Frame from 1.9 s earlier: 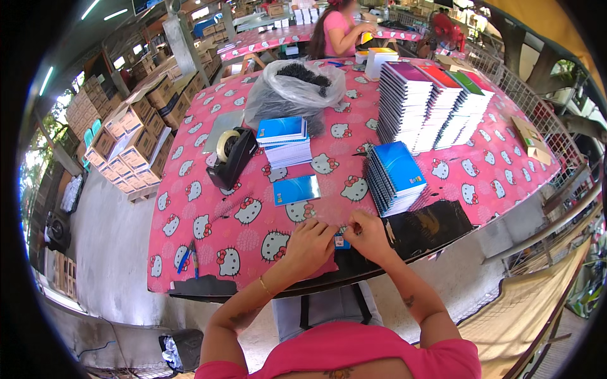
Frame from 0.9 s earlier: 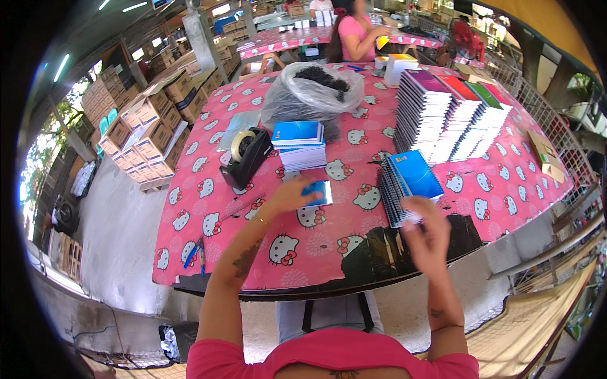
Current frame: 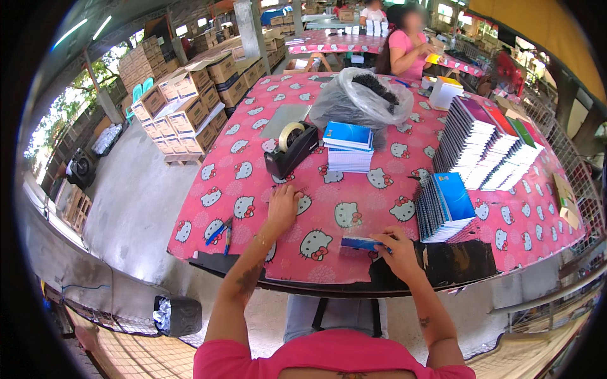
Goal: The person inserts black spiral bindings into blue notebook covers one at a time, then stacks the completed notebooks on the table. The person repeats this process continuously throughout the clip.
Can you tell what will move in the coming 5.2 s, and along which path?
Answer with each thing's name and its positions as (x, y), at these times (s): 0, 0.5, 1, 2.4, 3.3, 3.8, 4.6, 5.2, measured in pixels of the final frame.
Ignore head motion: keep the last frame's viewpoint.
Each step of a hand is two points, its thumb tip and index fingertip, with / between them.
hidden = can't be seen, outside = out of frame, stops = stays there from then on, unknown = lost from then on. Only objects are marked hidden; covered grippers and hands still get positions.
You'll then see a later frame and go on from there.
blue spiral notebook: (365, 244) (367, 240) (366, 243) (366, 251) (376, 251) (377, 252) (364, 254) (362, 256)
black spiral coil: (283, 196) (326, 228) (324, 241) (326, 230) (358, 227) (362, 232) (349, 242) (353, 249)
left hand: (299, 193)/(293, 189) (327, 229)/(326, 225) (330, 240)/(331, 234) (345, 242)/(347, 232) (368, 240)/(352, 201) (361, 244)/(361, 229) (350, 252)/(354, 240) (351, 256)/(353, 247)
right hand: (379, 248)/(375, 237) (374, 247)/(377, 234) (372, 249)/(372, 237) (371, 252)/(369, 242) (373, 250)/(370, 238) (375, 254)/(373, 243) (366, 259)/(364, 249) (365, 259)/(363, 247)

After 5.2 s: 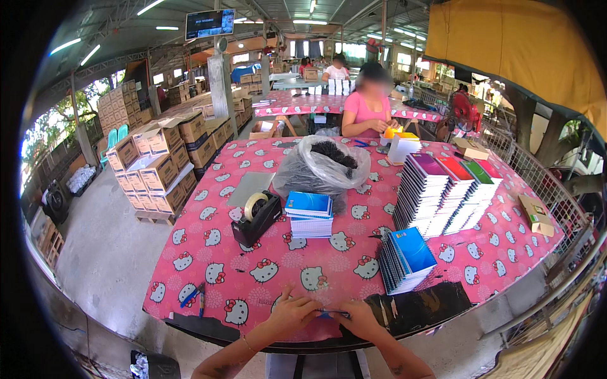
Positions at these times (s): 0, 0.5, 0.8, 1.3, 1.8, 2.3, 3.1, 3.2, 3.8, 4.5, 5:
blue spiral notebook: (328, 314) (323, 315) (322, 312) (329, 314) (327, 312) (336, 308) (331, 306) (336, 308) (344, 314) (411, 248) (415, 251)
black spiral coil: (318, 309) (308, 309) (308, 309) (302, 309) (312, 300) (322, 300) (333, 303) hidden hidden hidden hidden
left hand: (319, 314)/(319, 306) (313, 314)/(314, 307) (312, 314)/(314, 308) (314, 316)/(316, 308) (332, 318)/(318, 287) (345, 323)/(335, 288) (343, 319)/(342, 299) (341, 313)/(342, 299) (341, 315)/(342, 305) (395, 260)/(408, 254) (352, 279)/(363, 267)
right hand: (332, 316)/(330, 305) (325, 316)/(324, 307) (321, 315)/(322, 307) (331, 323)/(328, 310) (329, 315)/(327, 307) (335, 313)/(333, 302) (333, 316)/(334, 307) (333, 316)/(334, 306) (351, 314)/(353, 310) (417, 273)/(432, 254) (460, 302)/(487, 272)

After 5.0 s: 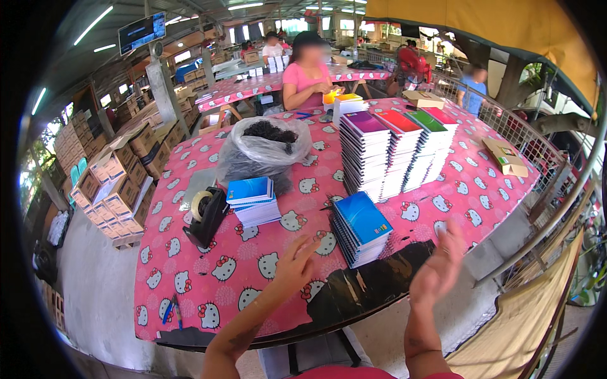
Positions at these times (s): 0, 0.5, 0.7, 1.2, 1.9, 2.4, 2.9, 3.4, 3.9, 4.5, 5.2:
bunch of black spiral coils: hidden hidden hidden (262, 136) (262, 136) (259, 134) (255, 135) (247, 138) (229, 131) (206, 126) (201, 225)
left hand: (309, 260)/(317, 245) (235, 224)/(238, 214) (217, 183)/(218, 174) (228, 144)/(227, 141) (263, 137)/(264, 124) (266, 143)/(271, 134) (263, 143)/(261, 135) (247, 142)/(240, 139) (231, 136)/(229, 138) (209, 142)/(211, 144) (219, 252)/(219, 248)
right hand: (421, 275)/(449, 236) (382, 377)/(460, 343) (299, 300)/(338, 205) (261, 298)/(259, 281) (266, 255)/(272, 241) (264, 249)/(273, 236) (267, 248)/(276, 235) (266, 249)/(276, 237) (259, 250)/(271, 237) (247, 287)/(258, 265) (249, 299)/(256, 276)

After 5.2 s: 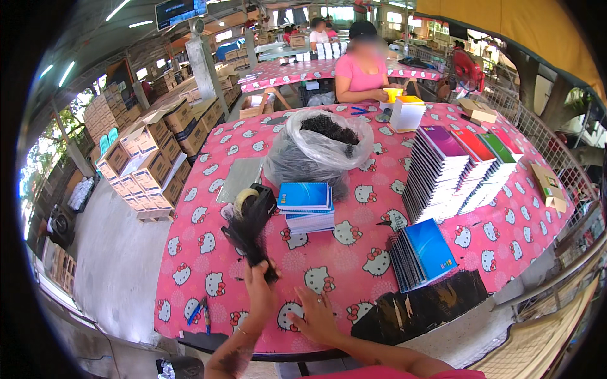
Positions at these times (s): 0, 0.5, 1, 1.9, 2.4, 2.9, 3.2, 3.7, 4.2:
bunch of black spiral coils: (250, 242) (300, 304) (302, 317) (270, 302) stops
thin stack of unbound blue notebooks: (304, 196) (304, 196) (304, 196) (304, 196) (295, 193) (292, 197) (287, 196) (298, 203) (312, 266)
left hand: (264, 263)/(264, 259) (313, 313)/(303, 299) (284, 311)/(278, 283) (306, 202)/(292, 184) (281, 193)/(282, 196) (277, 196)/(275, 199) (274, 197)/(272, 196) (283, 211)/(282, 187) (302, 271)/(288, 248)
right hand: (290, 313)/(299, 288) (291, 308)/(288, 301) (299, 313)/(294, 288) (313, 298)/(320, 268) (310, 218)/(324, 198) (311, 224)/(321, 203) (310, 225)/(314, 203) (321, 228)/(332, 194) (325, 271)/(328, 249)

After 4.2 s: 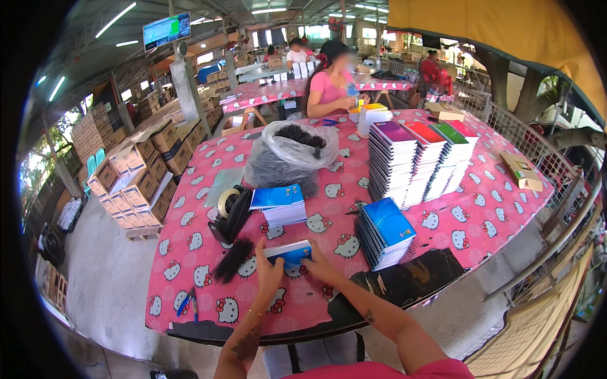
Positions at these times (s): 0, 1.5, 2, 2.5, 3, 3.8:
thick stack of unbound blue notebooks: (278, 198) (275, 198) (278, 198) (278, 200) (293, 235) (298, 238)
left hand: (279, 258)/(265, 236) (260, 199)/(256, 200) (261, 200)/(259, 201) (257, 201)/(252, 202) (277, 248)/(260, 226) (284, 240)/(283, 243)
right hand: (302, 259)/(303, 239) (286, 221)/(295, 202) (290, 213)/(300, 199) (287, 225)/(294, 207) (309, 240)/(311, 220) (307, 236)/(316, 233)

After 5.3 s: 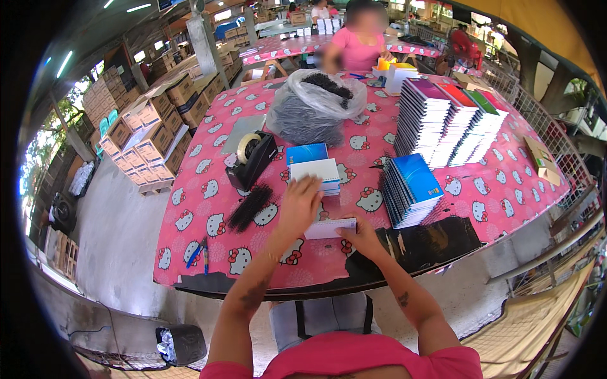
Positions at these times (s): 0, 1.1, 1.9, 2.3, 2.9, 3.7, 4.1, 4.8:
unbound blue notebook: (330, 228) (333, 230) (330, 235) (328, 236) (330, 242) (331, 247) (330, 251) (329, 251)
black spiral coil: hidden hidden hidden hidden (284, 236) (292, 242) stops
left hand: (318, 196)/(320, 182) (324, 236)/(324, 216) (257, 212)/(253, 201) (254, 208)/(250, 202) (286, 236)/(286, 224) (300, 245)/(297, 239) (302, 248)/(303, 245) (305, 250)/(301, 242)
right hand: (337, 232)/(339, 222) (339, 238)/(345, 221) (338, 240)/(332, 227) (337, 241)/(329, 229) (339, 245)/(334, 236) (340, 251)/(335, 242) stops

